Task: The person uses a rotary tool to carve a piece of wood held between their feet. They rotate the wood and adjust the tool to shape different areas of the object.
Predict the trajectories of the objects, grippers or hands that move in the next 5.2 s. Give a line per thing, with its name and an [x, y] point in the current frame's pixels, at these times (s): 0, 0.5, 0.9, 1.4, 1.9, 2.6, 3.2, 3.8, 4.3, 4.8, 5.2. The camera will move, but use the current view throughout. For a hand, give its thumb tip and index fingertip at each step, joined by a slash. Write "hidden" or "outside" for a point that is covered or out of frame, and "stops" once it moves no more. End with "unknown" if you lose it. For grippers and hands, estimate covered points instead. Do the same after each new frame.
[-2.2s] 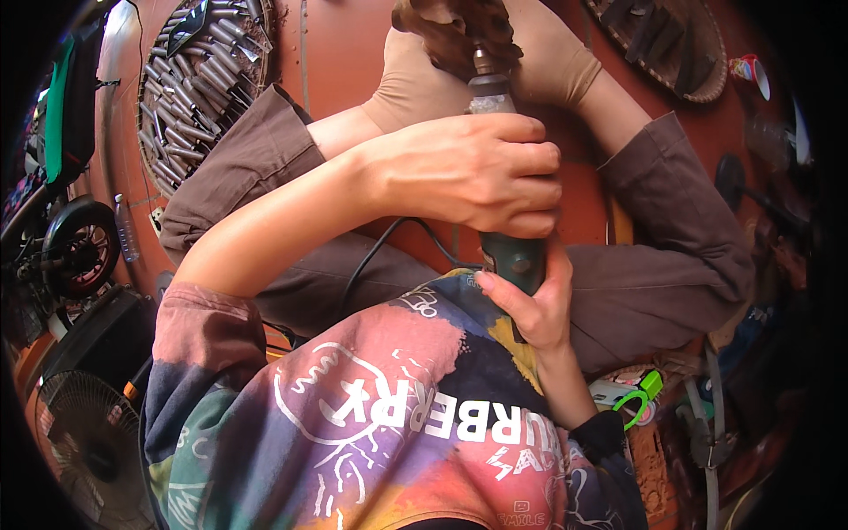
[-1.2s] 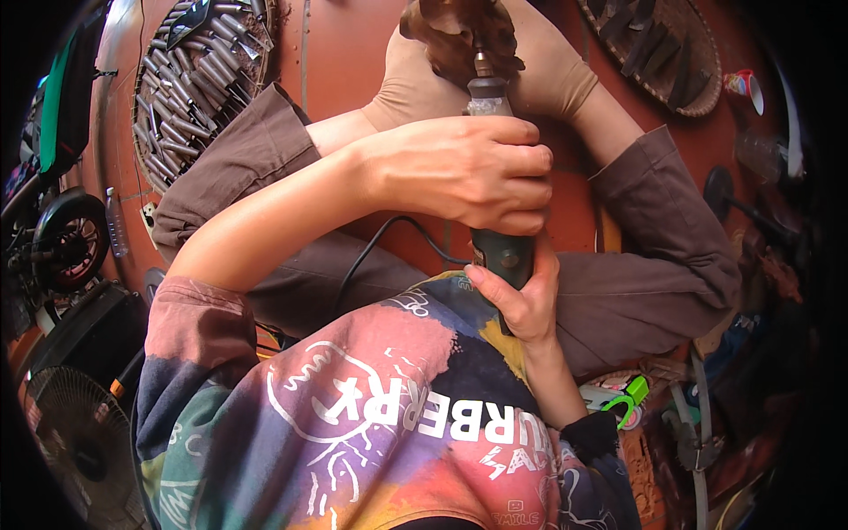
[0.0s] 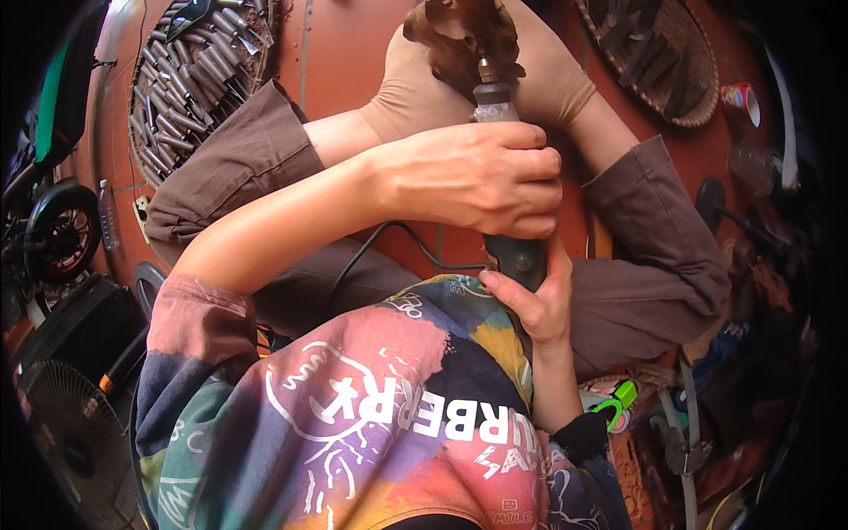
green corded rotary tool: [506, 185] [515, 181] [508, 180] [496, 184] [495, 186] [536, 176] [564, 165] [576, 168] stops
left hand: [509, 211]/[538, 206] [520, 204]/[550, 201] [513, 206]/[545, 204] [498, 211]/[529, 210] [497, 209]/[527, 208] [546, 193]/[580, 189] [576, 179]/[606, 168] [596, 182]/[628, 174] stops
right hand: [486, 276]/[507, 222] [499, 278]/[516, 218] [494, 278]/[512, 219] [476, 284]/[493, 231] [476, 285]/[492, 230] [539, 277]/[550, 199] [583, 264]/[587, 181] [596, 274]/[602, 182] [604, 276]/[608, 180] [604, 273]/[607, 177] [605, 277]/[611, 183]

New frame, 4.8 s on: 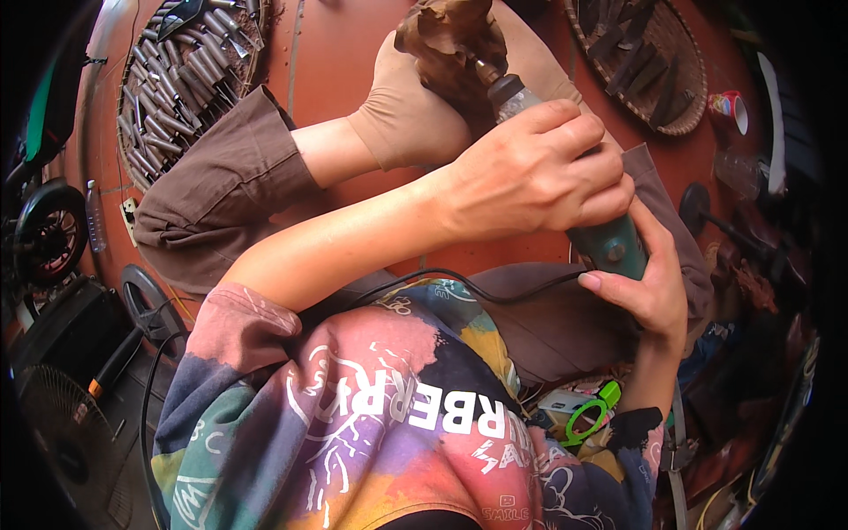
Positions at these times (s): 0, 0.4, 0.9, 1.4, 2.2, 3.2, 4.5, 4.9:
green corded rotary tool: [562, 175] [567, 178] [524, 203] [500, 193] [501, 186] [510, 186] [498, 197] [540, 264]
left hand: [582, 190]/[614, 180] [585, 194]/[618, 185] [530, 226]/[557, 222] [500, 213]/[526, 211] [503, 210]/[534, 208] [517, 207]/[547, 205] [499, 221]/[531, 217] [535, 291]/[563, 283]
right hand: [586, 281]/[592, 187] [587, 286]/[595, 194] [507, 294]/[532, 229] [472, 273]/[500, 220] [478, 273]/[508, 213] [494, 277]/[522, 215] [475, 284]/[501, 228] [543, 359]/[530, 284]

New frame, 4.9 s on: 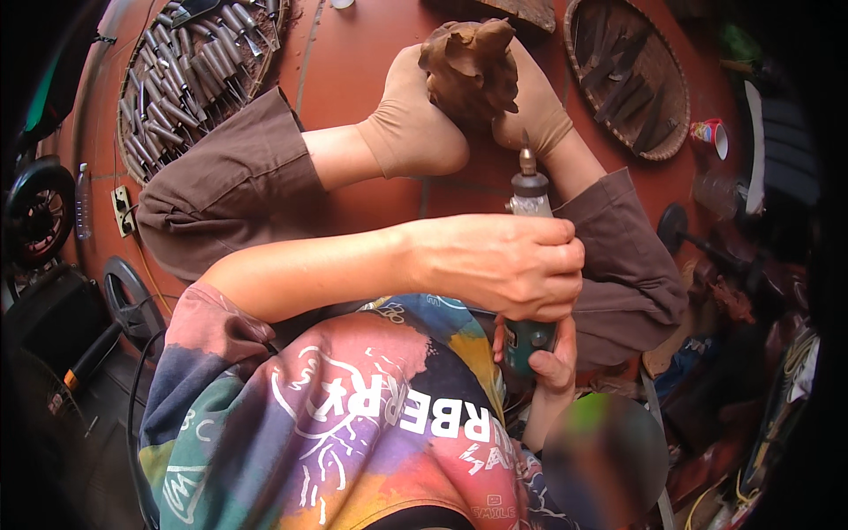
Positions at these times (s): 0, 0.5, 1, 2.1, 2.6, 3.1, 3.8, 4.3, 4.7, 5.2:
green corded rotary tool: [531, 272] [541, 296] [540, 302] [608, 309] [637, 309] [565, 295] [525, 252] [521, 253] [523, 249] [533, 263]
left hand: [527, 295]/[553, 288] [546, 322]/[572, 316] [553, 324]/[577, 320] [571, 282]/[611, 271] [517, 118]/[446, 14] [572, 297]/[629, 290] [545, 256]/[601, 266] [546, 253]/[595, 261] [546, 252]/[594, 257] [553, 269]/[601, 271]
right hand: [534, 358]/[520, 291] [549, 397]/[579, 303] [477, 356]/[573, 339] [530, 379]/[618, 377] [580, 369]/[663, 356] [516, 400]/[588, 384] [509, 424]/[559, 408] [494, 416]/[543, 406] [492, 426]/[541, 407] [482, 440]/[529, 424]

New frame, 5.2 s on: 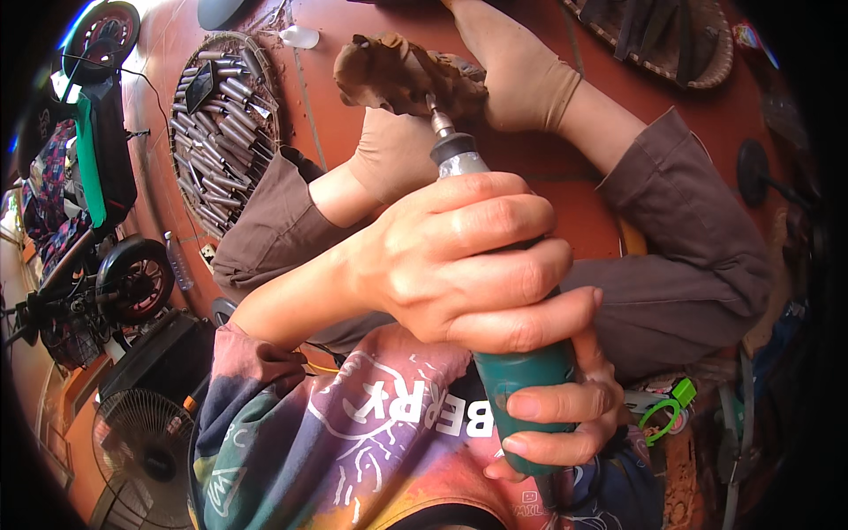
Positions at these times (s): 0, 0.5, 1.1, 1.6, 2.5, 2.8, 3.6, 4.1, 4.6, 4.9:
green corded rotary tool: [501, 291] [483, 275] [453, 285] [476, 271] [489, 275] [470, 274] [493, 265] [570, 243] [601, 289] [647, 265]
left hand: [537, 291]/[587, 295] [526, 278]/[566, 277] [506, 296]/[539, 290] [516, 269]/[550, 278] [526, 273]/[569, 280] [511, 278]/[545, 284] [532, 261]/[572, 257] [601, 236]/[646, 212] [624, 301]/[688, 286] [525, 271]/[510, 240]
right hand: [451, 465]/[481, 465] [445, 454]/[473, 450] [441, 447]/[462, 443] [465, 422]/[481, 412] [477, 429]/[500, 420] [446, 434]/[463, 429] [494, 428]/[531, 404] [634, 392]/[680, 338] [606, 442]/[657, 389] [636, 442]/[687, 382]

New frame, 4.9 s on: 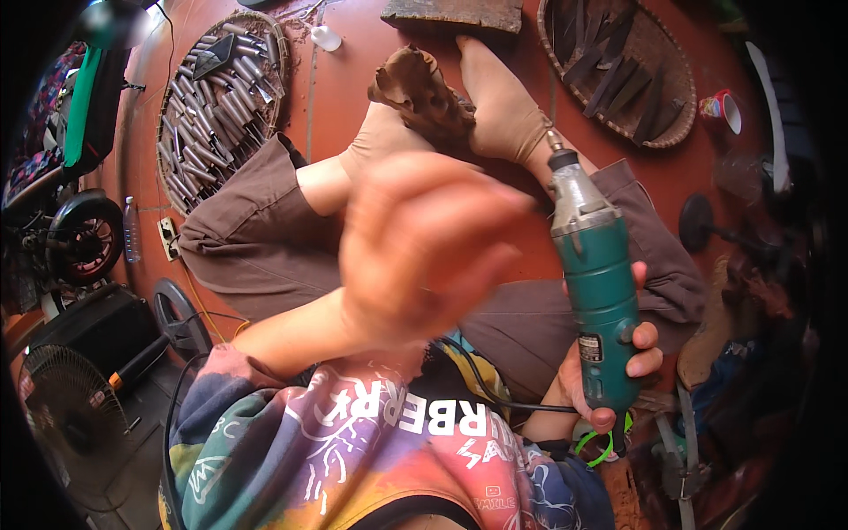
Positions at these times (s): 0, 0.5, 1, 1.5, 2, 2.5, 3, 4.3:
green corded rotary tool: [594, 265] [618, 277] [615, 279] [620, 269] [625, 265] [612, 258] [551, 215] [526, 138]
brown carved wood piece: [421, 95] [420, 88] [422, 87] [409, 89] [415, 86] [401, 86] stops
left hand: [498, 248]/[508, 189] [483, 119]/[376, 50] [419, 114]/[418, 28] [408, 127]/[425, 26] [401, 131]/[415, 30] [402, 167]/[360, 108] [557, 224]/[574, 186] [540, 139]/[551, 117]
right hand: [593, 421]/[635, 361] [611, 441]/[649, 375] [613, 445]/[651, 383] [624, 442]/[665, 376] [630, 447]/[668, 376] [639, 427]/[670, 368] [652, 374]/[655, 297] [644, 227]/[636, 154]

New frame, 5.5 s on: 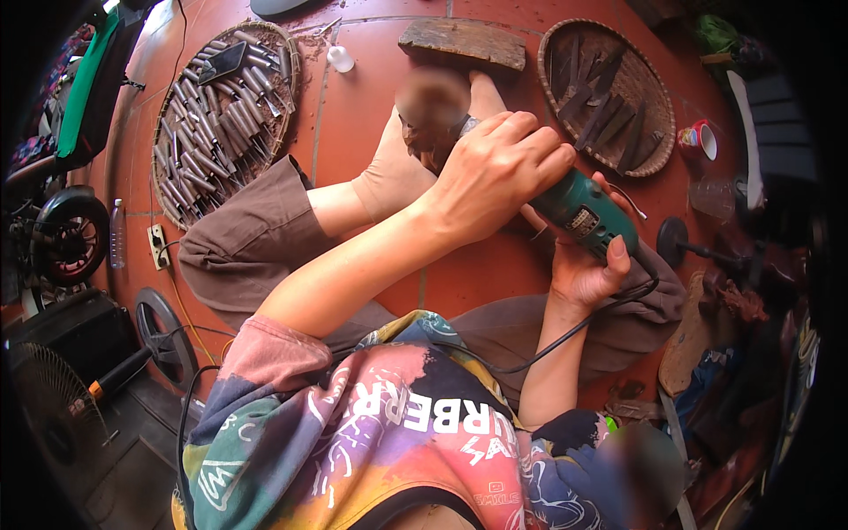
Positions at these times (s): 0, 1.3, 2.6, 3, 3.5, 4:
left hand: [541, 175]/[552, 158] [541, 176]/[549, 155] [542, 179]/[559, 157] [549, 177]/[563, 155] [539, 171]/[557, 150] [545, 161]/[563, 142]
right hand: [617, 243]/[617, 189] [619, 239]/[616, 185] [615, 262]/[624, 197] [622, 269]/[635, 197] [620, 237]/[614, 182] [634, 224]/[618, 171]

